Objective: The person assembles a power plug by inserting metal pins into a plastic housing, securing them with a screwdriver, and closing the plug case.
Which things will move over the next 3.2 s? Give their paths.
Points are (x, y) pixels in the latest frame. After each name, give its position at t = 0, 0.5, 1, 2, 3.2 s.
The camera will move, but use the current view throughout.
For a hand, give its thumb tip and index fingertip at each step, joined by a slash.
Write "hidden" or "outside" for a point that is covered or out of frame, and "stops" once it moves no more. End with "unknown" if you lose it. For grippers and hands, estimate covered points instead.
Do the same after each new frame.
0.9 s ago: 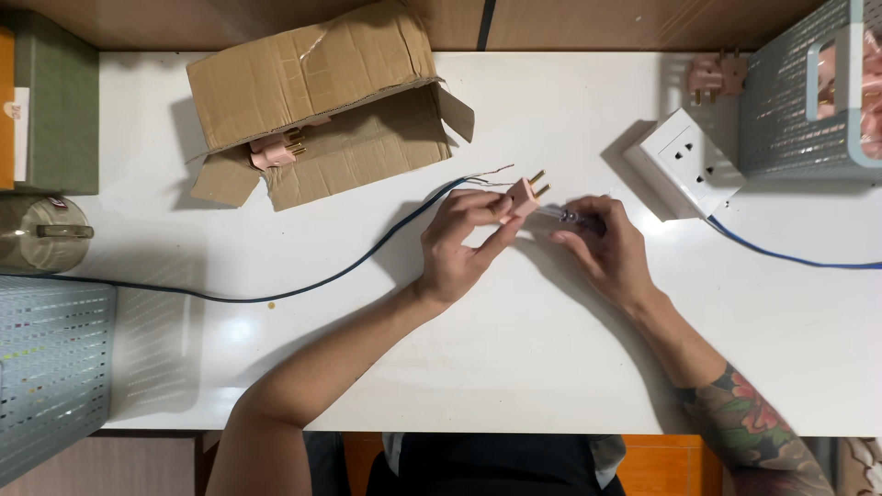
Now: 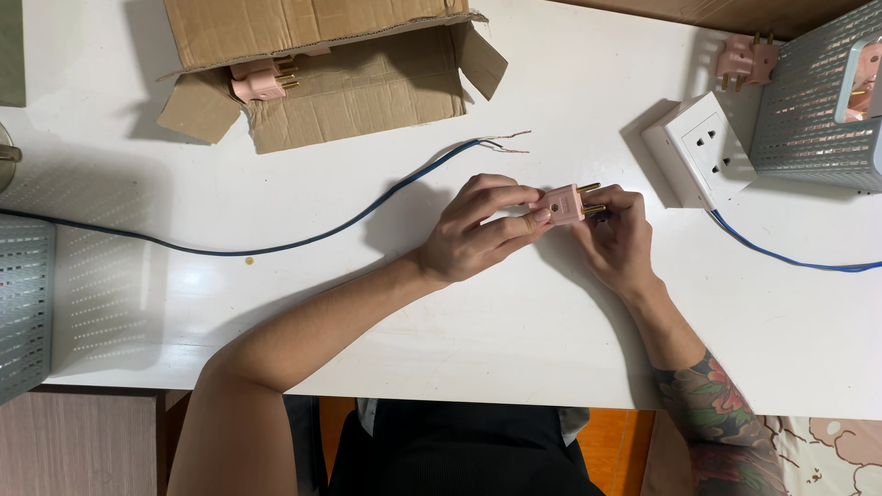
pink power plug: (564, 205) (563, 209) (565, 212) (563, 205) (539, 156)
left hand: (547, 218)/(547, 217) (547, 219)/(549, 218) (548, 222)/(551, 221) (546, 220)/(550, 216) (528, 186)/(519, 178)
right hand: (575, 218)/(586, 200) (580, 218)/(594, 206) (584, 215)/(590, 202) (583, 217)/(585, 202) (617, 203)/(583, 209)

